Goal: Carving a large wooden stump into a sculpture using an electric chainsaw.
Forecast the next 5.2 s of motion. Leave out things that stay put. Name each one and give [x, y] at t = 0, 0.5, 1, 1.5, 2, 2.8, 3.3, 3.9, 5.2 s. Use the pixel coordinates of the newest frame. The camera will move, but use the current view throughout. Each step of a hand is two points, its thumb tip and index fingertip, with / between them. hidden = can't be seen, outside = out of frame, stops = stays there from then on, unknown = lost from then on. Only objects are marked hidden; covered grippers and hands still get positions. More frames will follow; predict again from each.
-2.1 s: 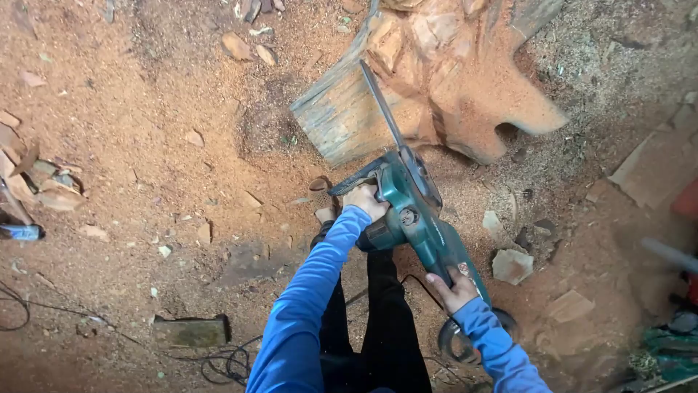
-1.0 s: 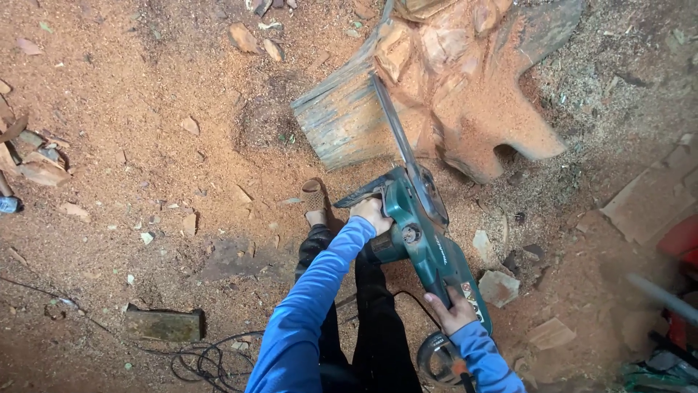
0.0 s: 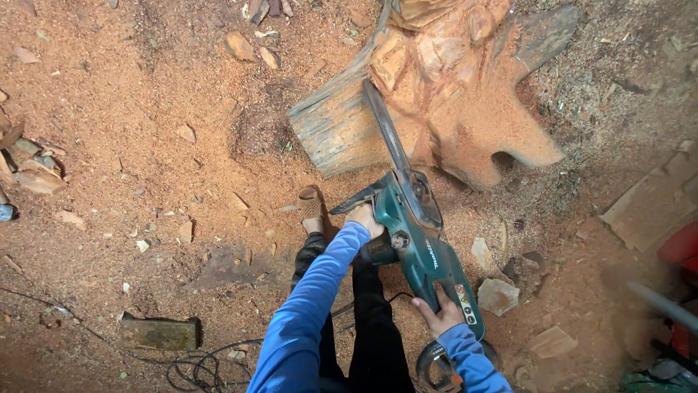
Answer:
teal Makita electric chainsaw: [410, 229] [407, 216] [408, 220] [412, 225] [411, 223] [408, 209] [409, 207] [409, 207] [414, 242]
left hand: [384, 224]/[377, 218] [378, 210]/[367, 204] [380, 217]/[368, 206] [386, 222]/[373, 209] [384, 221]/[371, 207] [375, 200]/[366, 195] [376, 199]/[369, 195] [376, 201]/[369, 199] [386, 240]/[377, 235]
right hand: [416, 300]/[427, 293] [412, 281]/[431, 263] [412, 287]/[426, 277] [417, 291]/[431, 293] [417, 289]/[428, 288] [409, 274]/[425, 277] [410, 272]/[426, 275] [410, 272]/[427, 277] [422, 309]/[434, 290]

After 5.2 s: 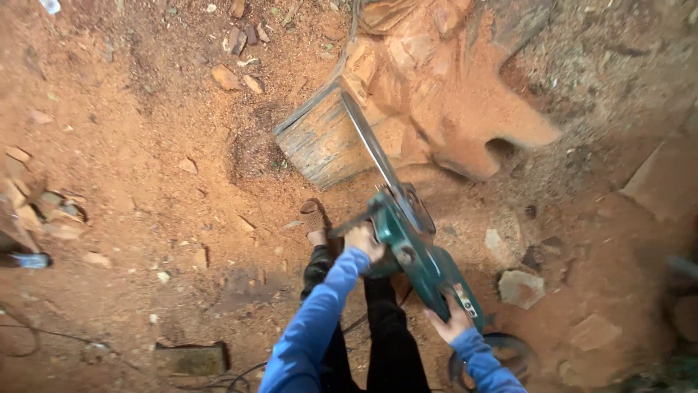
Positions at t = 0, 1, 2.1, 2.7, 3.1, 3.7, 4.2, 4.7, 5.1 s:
teal Makita electric chainsaw: [410, 242] [403, 264] [427, 215] [424, 183] [444, 201] [489, 226] [502, 214] [509, 198] [517, 191]
left hand: [381, 243]/[372, 239] [388, 270]/[379, 265] [365, 181]/[367, 180] [388, 135]/[370, 146] [396, 170]/[405, 171] [448, 232]/[444, 217] [483, 200]/[471, 200] [484, 195]/[475, 191] [494, 191]/[483, 201]
right hand: [426, 310]/[438, 288] [427, 329]/[429, 300] [428, 315]/[426, 303] [460, 240]/[420, 252] [473, 266]/[446, 276] [497, 335]/[511, 300] [533, 302]/[538, 274] [533, 275]/[547, 256] [554, 262]/[560, 241]

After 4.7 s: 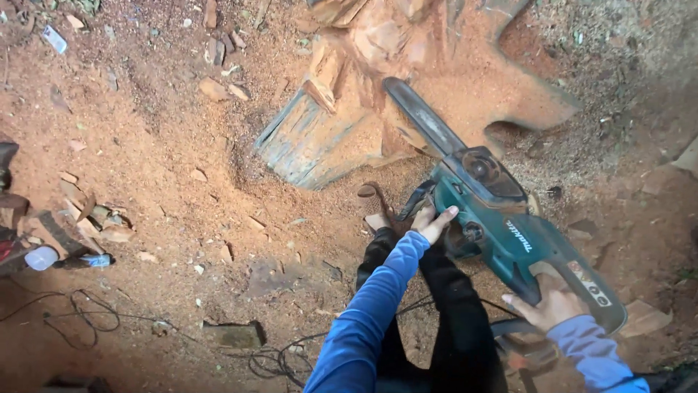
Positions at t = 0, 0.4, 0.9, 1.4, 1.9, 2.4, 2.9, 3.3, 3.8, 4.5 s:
teal Makita electric chainsaw: [485, 207] [499, 197] [516, 197] [516, 196] [517, 193] [520, 188] [510, 172] [531, 183] [526, 182] [525, 184]
left hand: [454, 208]/[451, 199] [469, 201]/[465, 207] [489, 201]/[475, 216] [492, 201]/[473, 204] [487, 200]/[476, 190] [490, 192]/[480, 187] [478, 178]/[466, 181] [503, 190]/[491, 209] [493, 187]/[484, 192] [492, 187]/[484, 182]
right hand: [506, 294]/[530, 269] [533, 278]/[550, 251] [557, 276]/[570, 250] [559, 278]/[574, 262] [567, 275]/[583, 251] [568, 267]/[582, 241] [559, 251]/[575, 228] [585, 266]/[598, 239] [575, 263]/[588, 233] [572, 260]/[591, 238]

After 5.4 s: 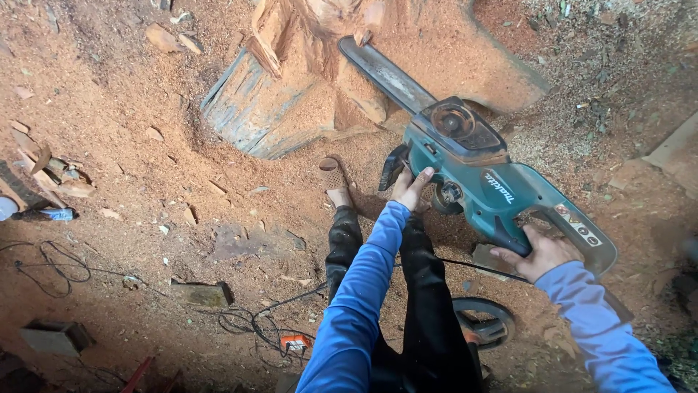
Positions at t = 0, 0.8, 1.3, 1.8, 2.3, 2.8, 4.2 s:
teal Makita electric chainsaw: [462, 166] [473, 167] [466, 165] [470, 156] [473, 152] stops
left hand: [430, 169]/[428, 166] [433, 160]/[421, 162] [443, 167]/[423, 162] [451, 158]/[433, 158] [452, 150]/[437, 153] stops
right hand: [493, 254]/[519, 227] [514, 265]/[525, 219] [491, 251]/[518, 210] [507, 237]/[534, 232] [512, 230]/[534, 224] stops

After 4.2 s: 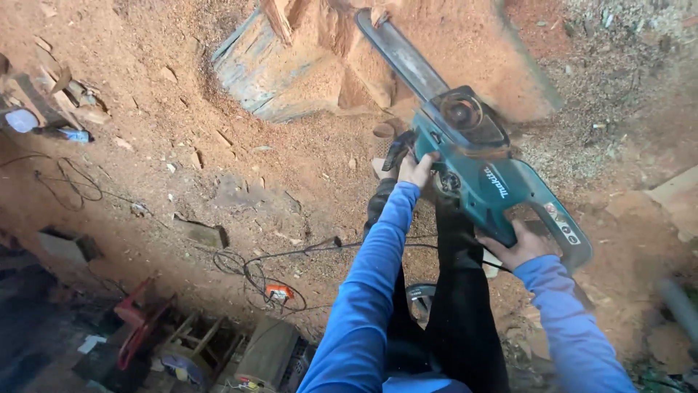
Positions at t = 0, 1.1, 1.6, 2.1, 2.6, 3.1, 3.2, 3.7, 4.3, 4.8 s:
teal Makita electric chainsaw: [465, 155] [517, 191] [551, 150] [589, 82] [593, 55] [577, 49] [572, 48] [546, 60] [433, 105] [416, 104]
left hand: [442, 149]/[430, 148] [495, 218]/[483, 190] [470, 201]/[456, 190] [488, 131]/[483, 157] [499, 111]/[490, 133] [482, 115]/[478, 131] [476, 113]/[474, 131] [459, 117]/[459, 129] [372, 133]/[368, 144] [362, 127]/[359, 137]
right hand: [478, 241]/[507, 238] [603, 296]/[606, 288] [695, 294]/outside outside outside outside outside outside [538, 144]/[543, 221] [512, 137]/[523, 210]

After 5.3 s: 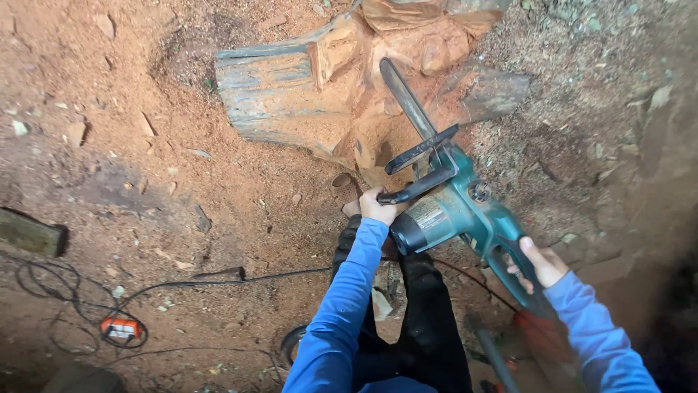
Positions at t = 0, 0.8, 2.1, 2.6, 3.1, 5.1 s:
teal Makita electric chainsaw: [455, 196] [434, 199] [462, 194] [462, 205] [406, 273] [20, 198]
left hand: [391, 197]/[387, 200] [365, 183]/[364, 185] [399, 205]/[398, 207] [401, 213]/[399, 218] [387, 265]/[388, 253] outside
right hand: [522, 234]/[511, 271] [486, 246]/[468, 271] [527, 241]/[526, 266] [518, 264]/[528, 279] [419, 375]/[437, 341] [112, 386]/[128, 364]

